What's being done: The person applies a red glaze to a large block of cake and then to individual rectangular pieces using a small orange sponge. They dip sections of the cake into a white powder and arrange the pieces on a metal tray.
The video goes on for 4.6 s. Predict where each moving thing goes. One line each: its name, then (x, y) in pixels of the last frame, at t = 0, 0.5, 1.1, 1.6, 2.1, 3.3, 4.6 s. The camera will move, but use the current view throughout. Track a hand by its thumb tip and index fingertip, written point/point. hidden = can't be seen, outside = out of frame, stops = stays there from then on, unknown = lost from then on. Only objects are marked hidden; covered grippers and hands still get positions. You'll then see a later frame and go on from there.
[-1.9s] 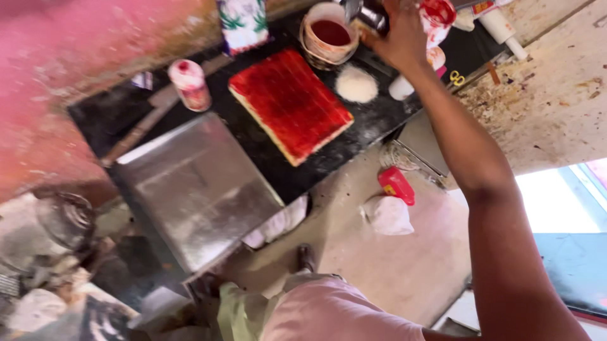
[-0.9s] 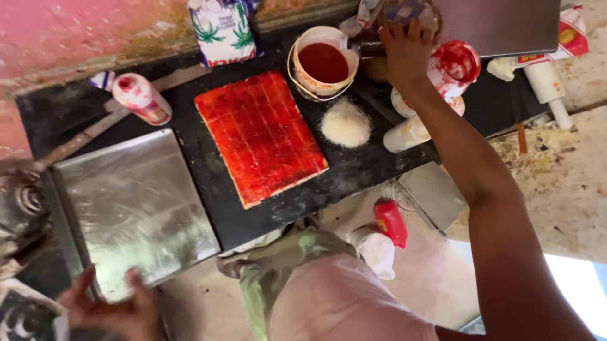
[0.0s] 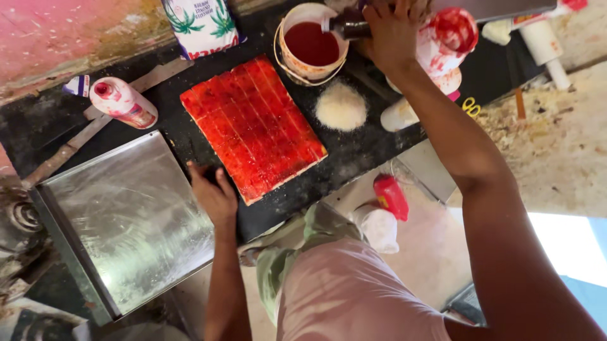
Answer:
small clear bottle with yellow label: (354, 25) (350, 1) (292, 1) (252, 0) stops
right hand: (363, 43)/(370, 16) (363, 26)/(365, 0) unknown

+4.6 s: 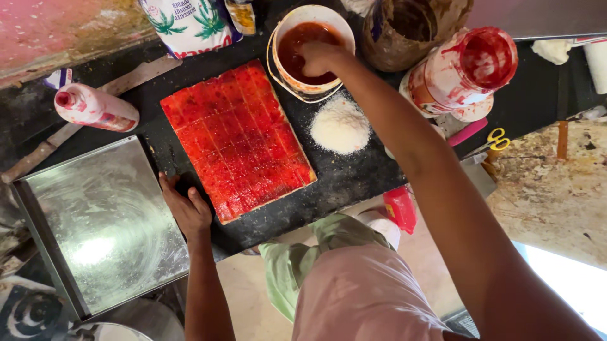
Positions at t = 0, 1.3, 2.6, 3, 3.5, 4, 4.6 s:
right hand: (305, 72)/(301, 61) (305, 74)/(290, 57) (301, 71)/(294, 64) (306, 76)/(289, 72) (309, 56)/(305, 56) (317, 72)/(312, 62) (308, 66)/(294, 66)

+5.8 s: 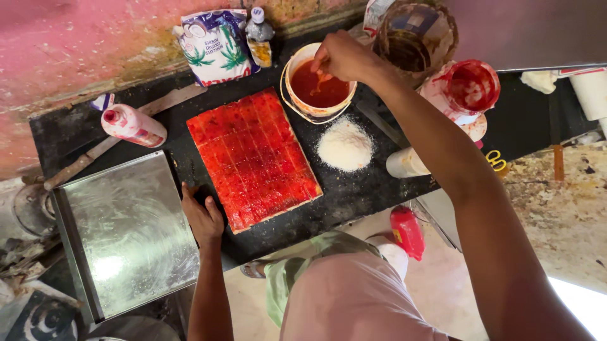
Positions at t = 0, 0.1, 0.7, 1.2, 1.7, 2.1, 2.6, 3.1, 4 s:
right hand: (326, 69)/(314, 67) (324, 67)/(319, 64) (313, 80)/(316, 81) (321, 104)/(317, 94) (319, 89)/(302, 88) (322, 64)/(318, 57) (330, 99)/(322, 102) (319, 100)/(309, 83) (333, 82)/(323, 81)

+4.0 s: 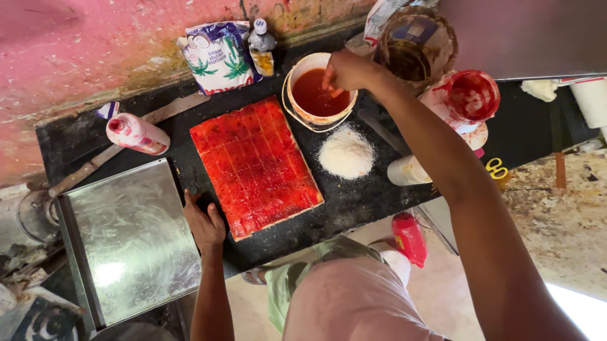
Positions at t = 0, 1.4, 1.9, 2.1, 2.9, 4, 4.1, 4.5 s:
red-topped rectangular cake piece: (202, 140) (194, 142) (188, 137) (183, 135) (320, 84) (316, 82) (320, 76) (337, 51)
right hand: (335, 88)/(325, 87) (188, 145)/(190, 121) (169, 134)/(188, 116) (194, 156)/(169, 110) (315, 98)/(318, 60) (316, 89)/(325, 52) (326, 79)/(337, 44) (355, 52)/(350, 33)

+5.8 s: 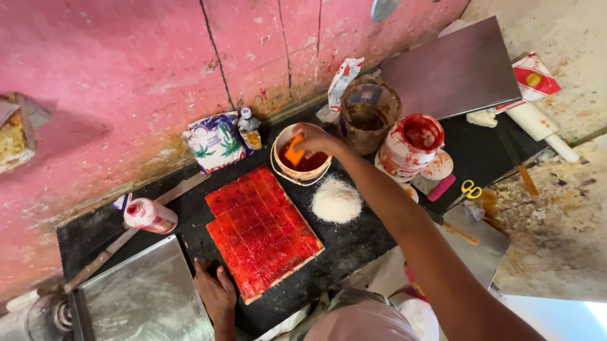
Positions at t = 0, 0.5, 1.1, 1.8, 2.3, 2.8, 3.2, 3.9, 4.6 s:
red-topped rectangular cake piece: (296, 150) (313, 148) (350, 201) (345, 202) (350, 203) (286, 213) (85, 313) (57, 319) (57, 319)
red-topped rectangular cake piece: (216, 205) (216, 205) (216, 205) (216, 205) (216, 205) (216, 205) (216, 205) (216, 205) (193, 215)
left hand: (219, 267)/(193, 259) (221, 269)/(197, 262) (223, 268)/(200, 262) (222, 271)/(199, 264) (222, 270)/(198, 264) (204, 305)/(176, 297) outside outside (186, 308)/(168, 301)
right hand: (294, 152)/(291, 132) (314, 151)/(318, 122) (352, 210)/(346, 174) (345, 221)/(338, 182) (348, 203)/(348, 187) (289, 224)/(286, 187) (71, 334)/(66, 287) (96, 304)/(95, 291) (169, 221)/(176, 206)

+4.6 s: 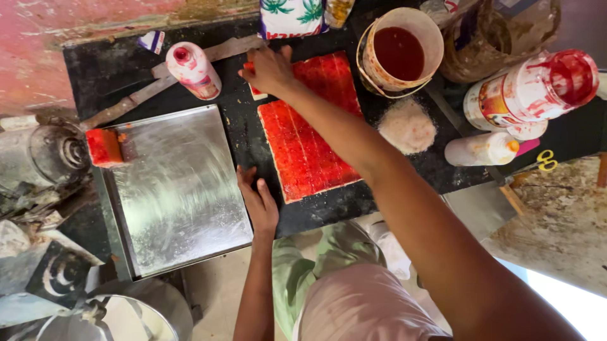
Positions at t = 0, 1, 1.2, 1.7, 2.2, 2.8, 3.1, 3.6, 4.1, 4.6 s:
red-topped rectangular cake piece: (257, 81) (381, 49) (404, 42) (375, 35) (358, 59) (395, 37) (386, 28) (373, 37) (385, 34) (384, 42)
left hand: (261, 181)/(239, 167) (265, 185)/(237, 168) (270, 184)/(241, 167) (268, 183)/(243, 170) outside (438, 15)/outside (401, 40)/(369, 3) (396, 38)/(342, 8) (279, 136)/(234, 124) (259, 172)/(227, 163)
right hand: (241, 78)/(250, 62) (384, 65)/(396, 25) (427, 37)/(428, 20) (392, 47)/(413, 12) (389, 71)/(407, 54) (432, 39)/(439, 21) (424, 37)/(431, 10) (385, 56)/(412, 1) (404, 35)/(410, 6) (395, 48)/(406, 8)

